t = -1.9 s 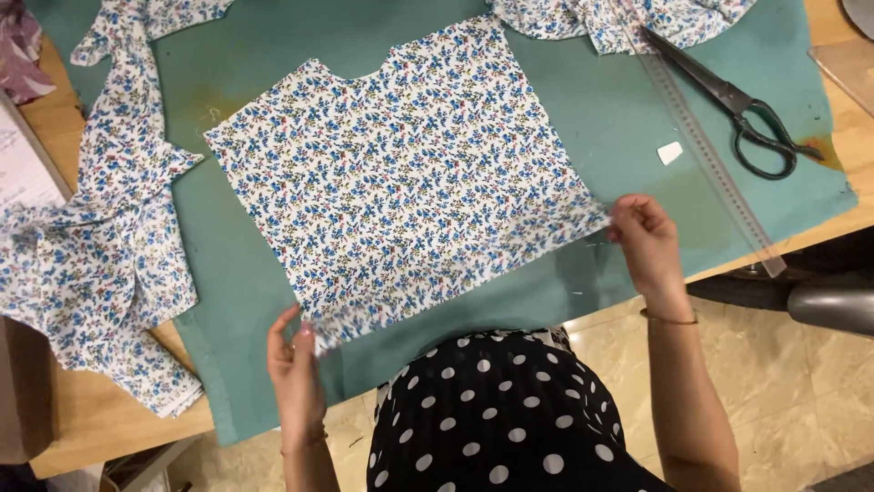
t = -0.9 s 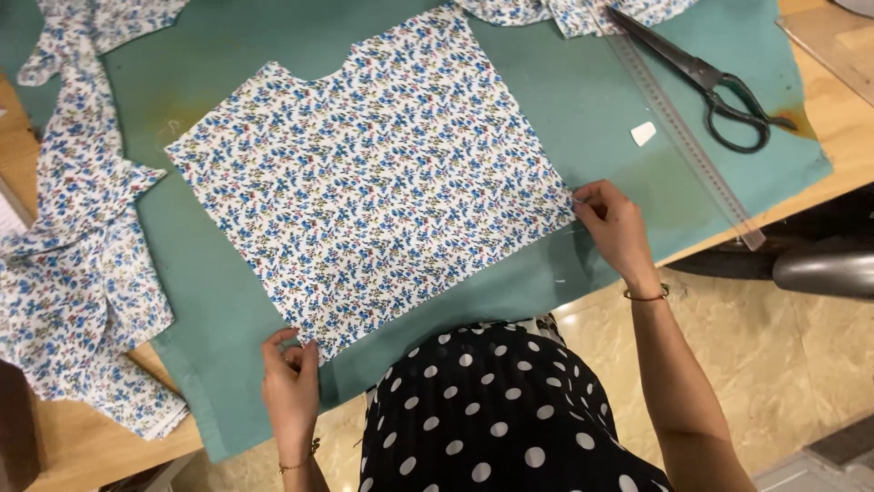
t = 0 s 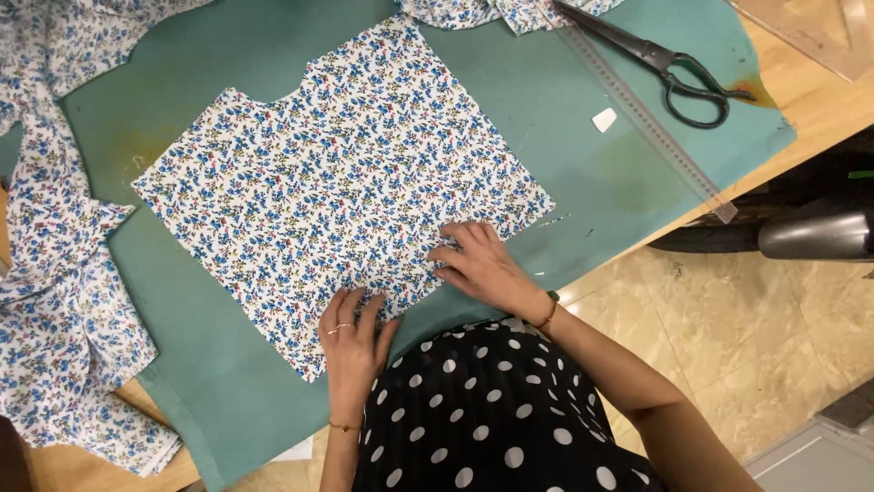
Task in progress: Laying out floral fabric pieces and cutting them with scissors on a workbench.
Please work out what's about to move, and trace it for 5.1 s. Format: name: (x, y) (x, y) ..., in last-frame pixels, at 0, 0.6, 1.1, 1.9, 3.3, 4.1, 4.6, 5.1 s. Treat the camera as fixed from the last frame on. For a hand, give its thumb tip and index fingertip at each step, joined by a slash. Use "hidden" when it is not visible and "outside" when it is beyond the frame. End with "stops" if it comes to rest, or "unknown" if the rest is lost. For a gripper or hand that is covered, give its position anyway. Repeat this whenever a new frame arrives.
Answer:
left hand: (390, 318)/(376, 296) (348, 310)/(333, 294) (322, 323)/(303, 309) (353, 291)/(322, 274) (221, 321)/(194, 315) (290, 273)/(250, 251) (297, 259)/(254, 232) (258, 279)/(220, 259)
right hand: (440, 273)/(435, 255) (420, 279)/(404, 268) (409, 292)/(396, 282) (399, 307)/(381, 293) (396, 309)/(383, 295) (395, 308)/(383, 294) (401, 290)/(390, 274) (409, 272)/(397, 246)

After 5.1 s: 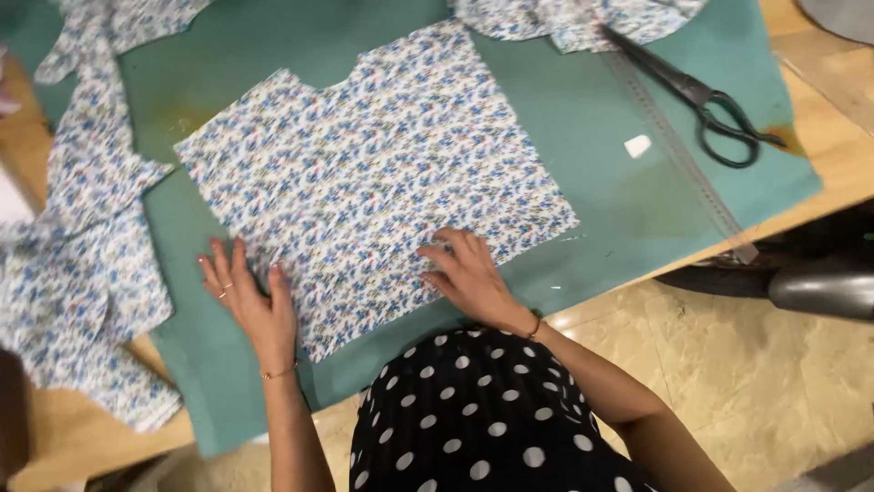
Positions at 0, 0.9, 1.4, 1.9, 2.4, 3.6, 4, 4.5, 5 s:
left hand: (278, 264)/(244, 238) (236, 281)/(203, 264) (233, 282)/(202, 267) (236, 286)/(201, 270) (297, 267)/(273, 242) (337, 261)/(300, 231) (340, 261)/(302, 229) (349, 261)/(314, 230) (371, 267)/(340, 235)
right hand: (427, 279)/(420, 252) (371, 336)/(346, 319) (364, 343)/(337, 322) (359, 353)/(334, 331) (370, 355)/(346, 335) (427, 274)/(422, 255) (452, 271)/(453, 252) (493, 257)/(499, 234) (589, 250)/(599, 239)

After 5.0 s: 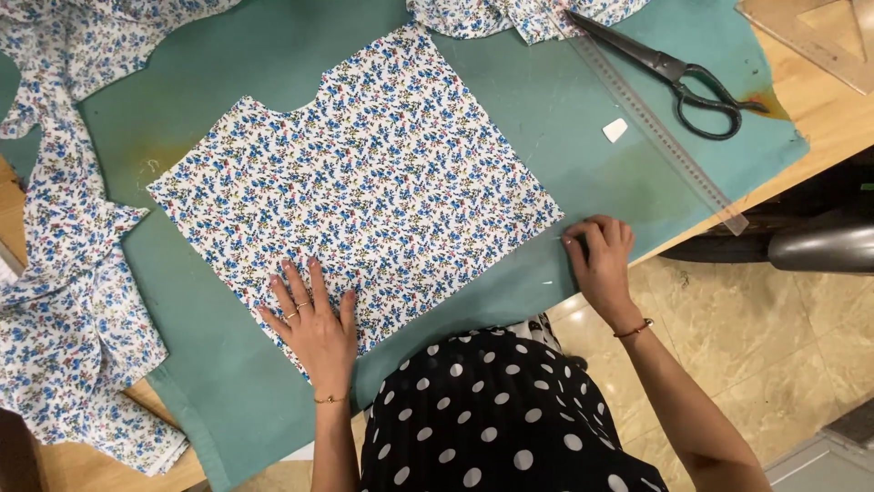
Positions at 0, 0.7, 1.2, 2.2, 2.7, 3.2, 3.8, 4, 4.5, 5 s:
floral bodice panel, pale reverse side up: (71, 260) (71, 260) (71, 260) (71, 260) (71, 260) (71, 260) (73, 309) (88, 295) (175, 243) (177, 270)
gathered floral fabric piece: (519, 14) (519, 14) (519, 14) outside outside outside (265, 80) stops
left hand: (349, 290)/(312, 262) (368, 294)/(332, 264) (354, 303)/(317, 276) (208, 350)/(160, 347) (207, 357)/(158, 357) (147, 418)/(107, 426) (46, 400)/(33, 402) (136, 325)/(116, 316) (237, 354)/(242, 338) (117, 361)/(122, 324)
right hand: (565, 242)/(573, 229) (472, 242)/(473, 213) (459, 226)/(461, 206) outside (427, 21)/outside outside (427, 125)/(415, 114) (309, 291)/(292, 262) (258, 263)/(261, 259) (285, 301)/(278, 313)

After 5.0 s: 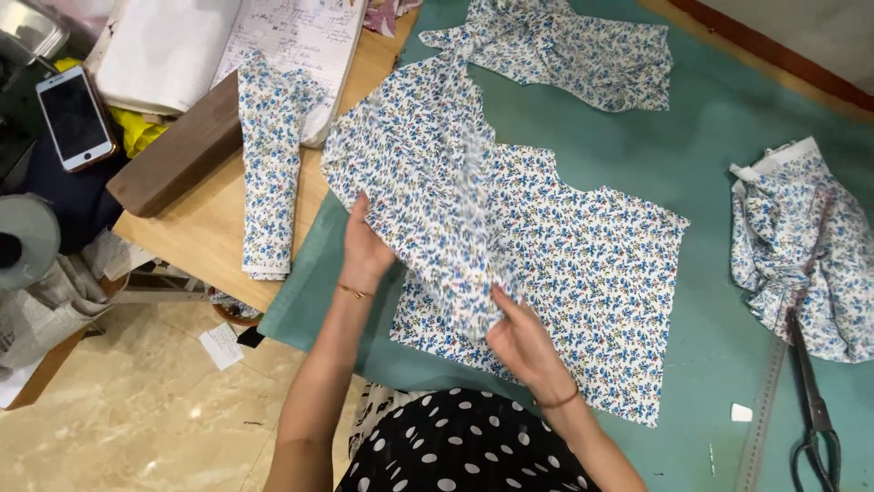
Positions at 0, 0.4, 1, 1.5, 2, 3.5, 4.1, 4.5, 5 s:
floral bodice panel, pale reverse side up: (423, 184) (476, 220) (564, 286) (567, 293) (552, 301) (561, 256) (563, 253) (565, 261) (548, 276)
left hand: (364, 192)/(389, 179) (482, 229)/(485, 201) (549, 375)/(570, 343) (552, 386)/(544, 313) (528, 373)/(539, 353) (439, 312)/(456, 301) (420, 290)/(426, 281) (410, 299)/(412, 285) (404, 301)/(410, 299)
right hand: (496, 289)/(479, 287) (546, 332)/(540, 303) (614, 357)/(592, 337) (670, 400)/(645, 366) (632, 422)/(612, 392) (647, 376)/(631, 367) (663, 381)/(679, 369) (708, 408)/(716, 400) (661, 404)/(665, 398)

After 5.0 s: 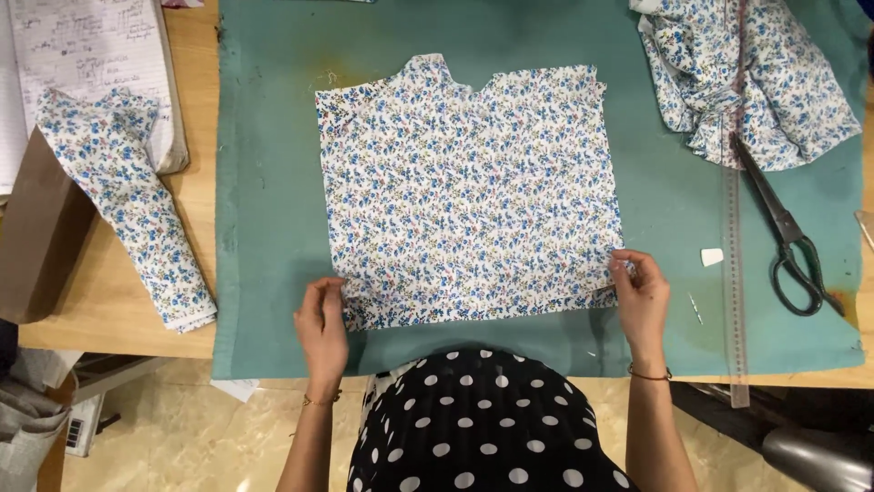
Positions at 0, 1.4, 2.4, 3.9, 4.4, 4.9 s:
floral bodice panel, pale reverse side up: (467, 194) (487, 195) (492, 205) (484, 210) stops
left hand: (335, 290)/(341, 285) (361, 301)/(345, 286) (365, 313)/(347, 298) (376, 312)/(368, 299) (502, 305)/(507, 285) (562, 309)/(569, 291)
right hand: (613, 262)/(615, 255) (628, 280)/(636, 270) (628, 291)/(640, 280) (563, 246)/(576, 225) (651, 259)/(668, 245) (652, 274)/(665, 261)

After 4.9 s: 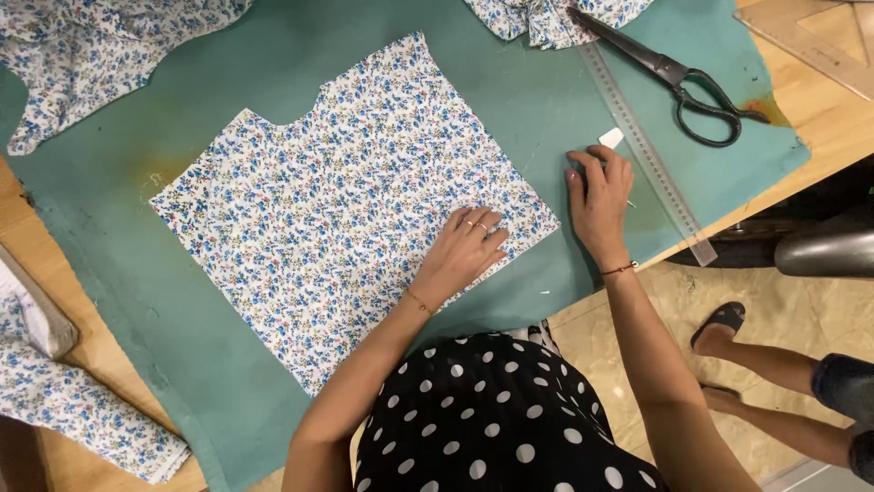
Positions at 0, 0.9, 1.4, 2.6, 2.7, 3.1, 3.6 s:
left hand: (504, 256)/(501, 237) (494, 218)/(498, 202) (463, 267)/(466, 258) (480, 262)/(473, 242) (478, 263)/(470, 244) (496, 248)/(468, 208) (458, 215)/(418, 189)
right hand: (569, 175)/(573, 156) (565, 175)/(570, 157) (566, 172)/(570, 153) (548, 198)/(541, 183) (531, 223)/(518, 208) (522, 232)/(516, 217) (475, 204)/(461, 183)

